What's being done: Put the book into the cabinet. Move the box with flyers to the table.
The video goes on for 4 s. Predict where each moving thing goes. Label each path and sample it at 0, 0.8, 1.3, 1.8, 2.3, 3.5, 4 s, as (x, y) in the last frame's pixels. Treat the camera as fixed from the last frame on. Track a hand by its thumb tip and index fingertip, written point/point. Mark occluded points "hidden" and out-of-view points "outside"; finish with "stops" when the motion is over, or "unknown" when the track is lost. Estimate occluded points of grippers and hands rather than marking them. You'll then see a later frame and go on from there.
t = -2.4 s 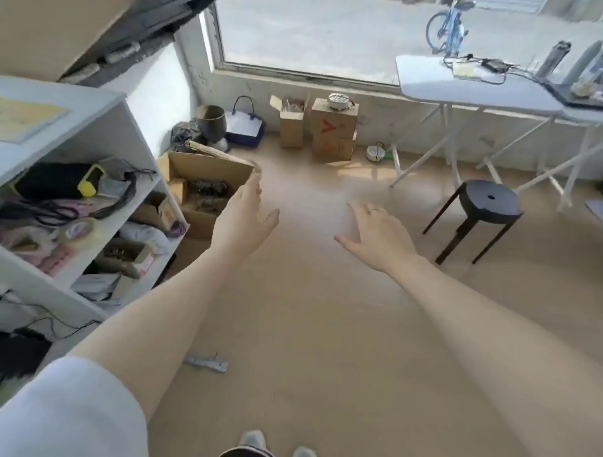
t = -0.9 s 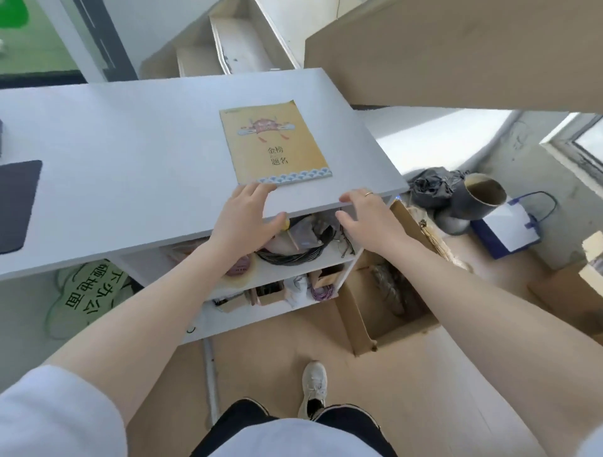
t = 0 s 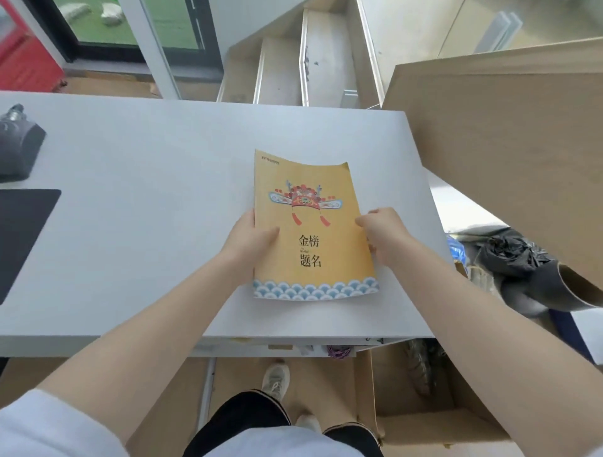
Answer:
yellow book: (309, 231) outside outside outside outside outside outside
left hand: (272, 227)/(276, 215) outside outside outside outside outside outside
right hand: (360, 226)/(362, 219) outside outside outside outside outside outside

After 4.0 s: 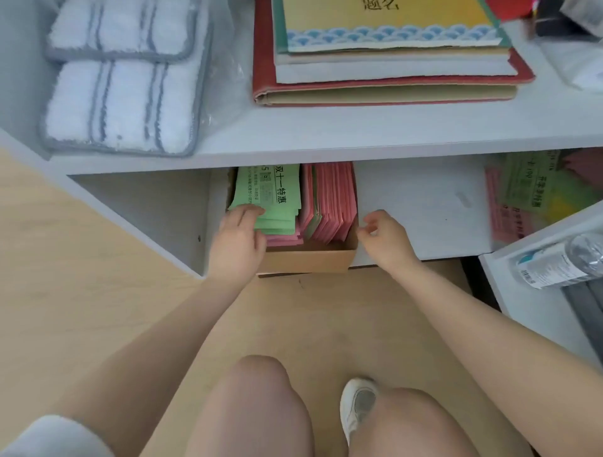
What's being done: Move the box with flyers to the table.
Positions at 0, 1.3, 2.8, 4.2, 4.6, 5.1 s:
cardboard box of flyers: (297, 219) (351, 233) hidden hidden hidden hidden
stack of green flyers: (269, 193) (337, 226) hidden hidden hidden hidden
left hand: (253, 231)/(259, 211) (299, 237)/(297, 223) unknown
right hand: (359, 225)/(363, 217) (433, 266)/(423, 230) unknown

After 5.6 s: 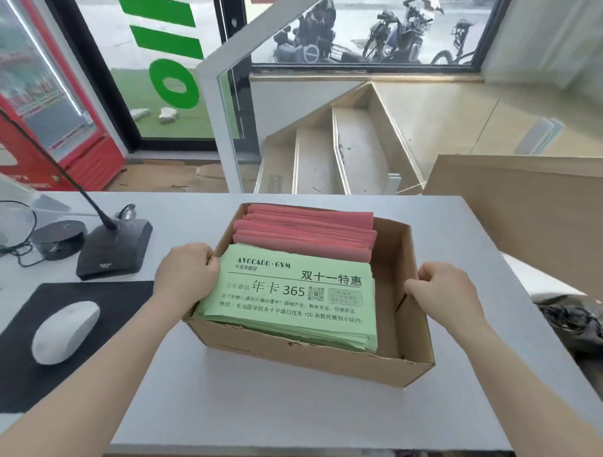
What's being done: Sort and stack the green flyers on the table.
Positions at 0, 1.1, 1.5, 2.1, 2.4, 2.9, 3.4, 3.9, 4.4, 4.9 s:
cardboard box of flyers: (311, 290) (276, 310) (270, 317) (262, 323) stops
stack of green flyers: (292, 292) (232, 275) (226, 279) (209, 279) (213, 278) (224, 277) (215, 273) (199, 264) (516, 345) (513, 320)
left hand: (210, 252)/(209, 265) (185, 260)/(190, 241) (180, 256)/(190, 235) (238, 226)/(236, 215) (235, 232)/(234, 216) (241, 242)/(229, 231) (233, 243)/(229, 226) (210, 210)/(214, 196) (436, 256)/(472, 257) (446, 276)/(459, 272)
right hand: (414, 286)/(421, 294) (326, 267)/(330, 260) (337, 294)/(334, 308) (205, 359)/(217, 296) (219, 348)/(227, 316) (240, 314)/(250, 332) (231, 303)/(247, 291) (257, 332)/(266, 307) (578, 430)/outside (538, 360)/(570, 349)

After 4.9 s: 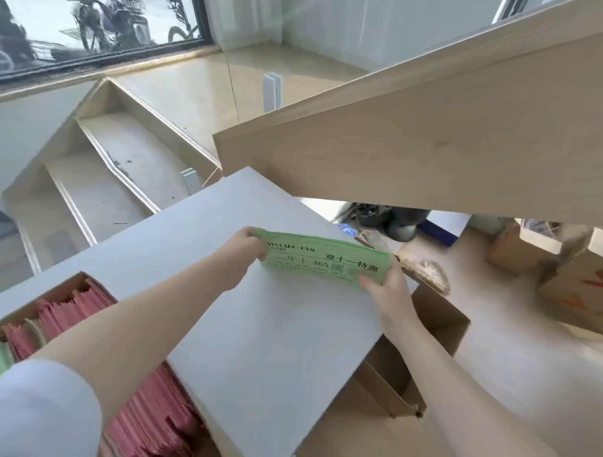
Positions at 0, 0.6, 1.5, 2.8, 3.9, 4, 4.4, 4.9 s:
left hand: (264, 255)/(272, 244) (264, 209)/(277, 226) (274, 248)/(275, 228) (267, 228)/(280, 221) (129, 274)/(141, 251) (49, 320)/(62, 292) outside outside
right hand: (353, 272)/(362, 252) (388, 228)/(374, 252) (352, 265)/(362, 249) (357, 275)/(351, 278) (241, 304)/(247, 321) (203, 329)/(208, 345) outside outside

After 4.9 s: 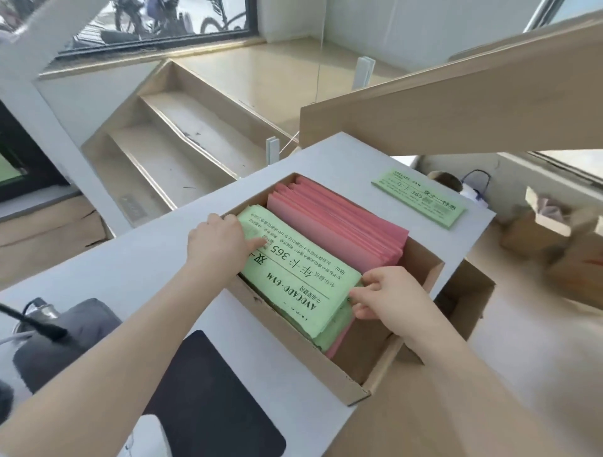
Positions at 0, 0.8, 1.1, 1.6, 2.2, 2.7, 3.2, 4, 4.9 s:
stack of green flyers: (294, 271) (313, 267) (315, 269) (372, 185) (478, 171) (439, 201) (434, 201) (422, 205) (417, 201)
left hand: (261, 231)/(226, 226) (259, 226)/(241, 223) (269, 229)/(275, 224) (298, 175)/(308, 155) (441, 148)/(418, 100) (413, 186)/(424, 182) (395, 166)/(398, 173) (400, 173)/(372, 185) (377, 195)/(379, 189)
right hand: (353, 294)/(354, 298) (361, 283)/(355, 274) (359, 280)/(353, 267) (452, 205)/(436, 194) (498, 159)/(489, 147) (456, 207)/(453, 195) (455, 214)/(464, 204) (465, 198)/(465, 201) (445, 216)/(447, 204)

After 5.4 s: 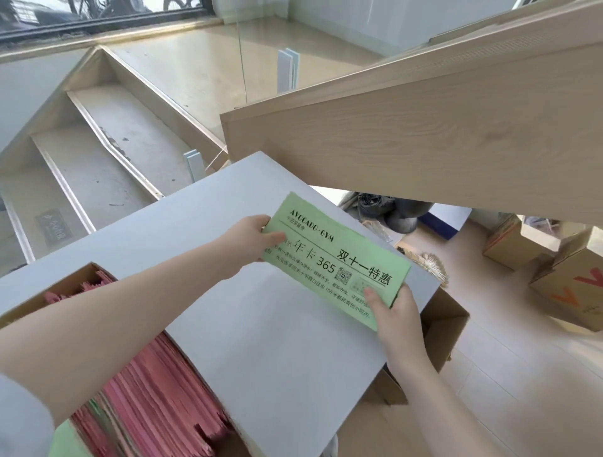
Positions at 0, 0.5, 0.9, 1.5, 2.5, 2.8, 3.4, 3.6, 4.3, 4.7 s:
stack of green flyers: (332, 261) (338, 256) (327, 256) (333, 255) (328, 284) stops
stack of green flyers: (68, 443) (68, 443) (68, 443) (68, 443) (68, 443) (68, 443) outside outside outside outside
left hand: (281, 232)/(283, 233) (298, 221)/(293, 209) (292, 260)/(297, 210) (296, 252)/(304, 210) outside outside outside outside outside unknown
right hand: (367, 287)/(372, 277) (380, 284)/(385, 301) (327, 292)/(368, 234) (329, 296)/(363, 240) outside outside outside outside outside outside

